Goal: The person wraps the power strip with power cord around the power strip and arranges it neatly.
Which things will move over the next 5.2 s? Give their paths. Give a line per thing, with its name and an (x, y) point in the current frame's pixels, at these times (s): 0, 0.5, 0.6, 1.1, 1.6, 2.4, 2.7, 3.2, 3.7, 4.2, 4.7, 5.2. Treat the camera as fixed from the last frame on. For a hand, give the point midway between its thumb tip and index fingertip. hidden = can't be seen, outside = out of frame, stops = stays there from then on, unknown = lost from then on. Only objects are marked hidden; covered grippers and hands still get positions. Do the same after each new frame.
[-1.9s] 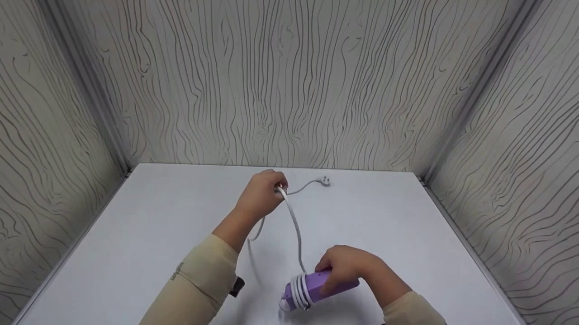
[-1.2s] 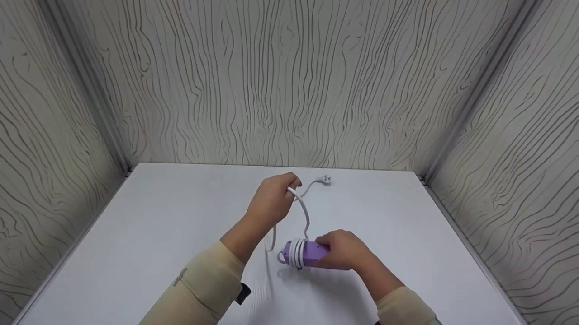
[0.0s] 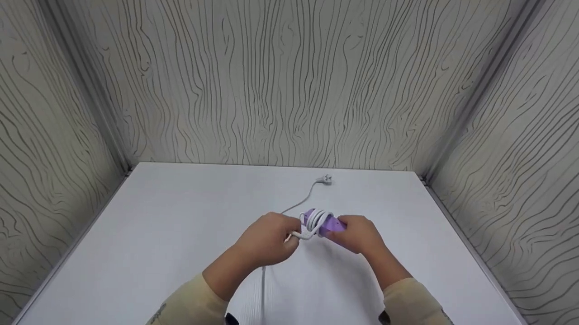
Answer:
purple power strip with white cord: (330, 227) (340, 212) (341, 211) (339, 206) (328, 207) (311, 219) (309, 231) (301, 259) (306, 255) (301, 269) (302, 263) (306, 251)
left hand: (298, 244) (291, 258) (289, 260) (285, 271) (291, 270) (301, 249) unknown
right hand: (336, 237) (350, 220) (352, 217) (349, 212) (337, 215) (318, 228) (316, 240) (309, 265) (314, 262) (310, 275) (313, 271) (318, 260)

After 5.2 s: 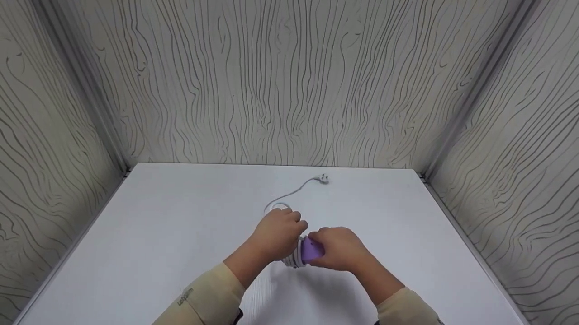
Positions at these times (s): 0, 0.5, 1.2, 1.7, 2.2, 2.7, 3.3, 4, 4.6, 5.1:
purple power strip with white cord: (304, 250) (319, 235) (338, 219) (336, 211) (332, 210) (329, 211) (336, 205) (320, 208) (310, 216) (301, 232)
left hand: (304, 240) (301, 249) (295, 268) (304, 287) (315, 246) (320, 262) (311, 269) (307, 266) (305, 252) (304, 229)
right hand: (317, 259) (331, 245) (348, 230) (345, 222) (343, 221) (341, 222) (347, 216) (332, 218) (319, 225) (310, 241)

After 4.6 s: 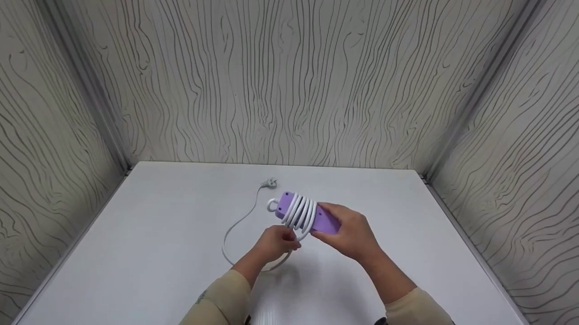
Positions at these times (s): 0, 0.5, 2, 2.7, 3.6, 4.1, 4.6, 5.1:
purple power strip with white cord: (312, 216) (303, 232) (306, 269) (316, 300) (311, 258) (313, 239) (322, 213) (336, 198)
left hand: (306, 252) (305, 229) (293, 219) (280, 198) (278, 180) (284, 184) (281, 195) (291, 207)
right hand: (321, 225) (312, 241) (318, 274) (333, 306) (327, 268) (324, 250) (335, 225) (348, 211)

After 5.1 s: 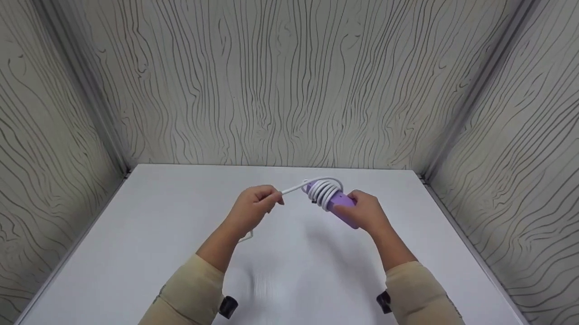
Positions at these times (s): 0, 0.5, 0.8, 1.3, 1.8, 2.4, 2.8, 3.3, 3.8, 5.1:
purple power strip with white cord: (334, 199) (338, 190) (336, 188) (327, 183) (327, 187) (327, 187) (327, 193) (325, 193) (315, 197) (315, 196)
left hand: (289, 208) (298, 247) (303, 266) (306, 272) (301, 258) (309, 241) (310, 253) (308, 258) (304, 253) (301, 258)
right hand: (347, 211) (353, 204) (352, 202) (341, 198) (340, 202) (342, 201) (341, 206) (340, 206) (328, 210) (328, 210)

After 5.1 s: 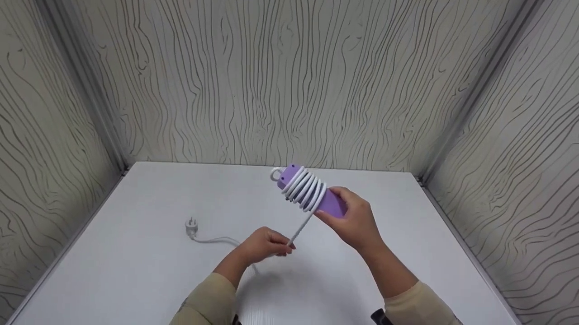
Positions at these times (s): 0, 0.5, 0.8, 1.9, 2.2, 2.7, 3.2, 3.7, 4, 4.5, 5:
purple power strip with white cord: (315, 196) (305, 209) (293, 235) (291, 242) (301, 229) (308, 213) (313, 200) (312, 200) (311, 199) (306, 212) (300, 249)
left hand: (300, 257) (283, 224) (282, 231) (296, 223) (304, 223) (308, 236) (307, 243) (306, 244) (302, 251) (299, 259) (292, 242)
right hand: (328, 209) (319, 222) (308, 244) (307, 252) (314, 240) (323, 227) (330, 214) (329, 214) (330, 214) (326, 225) (321, 255)

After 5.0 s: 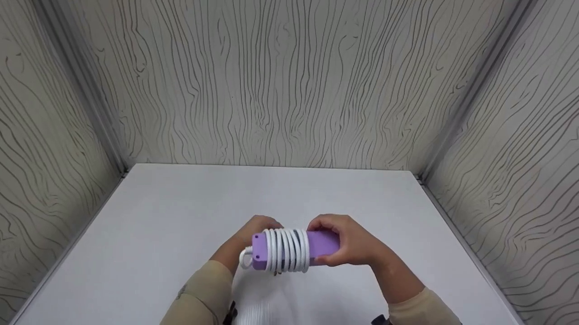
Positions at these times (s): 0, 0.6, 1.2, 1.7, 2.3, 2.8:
purple power strip with white cord: (299, 248) (293, 258) (300, 236) (308, 219) (308, 212) hidden
left hand: (291, 241) (292, 227) (307, 228) (308, 241) (308, 254) unknown
right hand: (319, 254) (313, 263) (316, 246) (323, 232) (324, 227) unknown

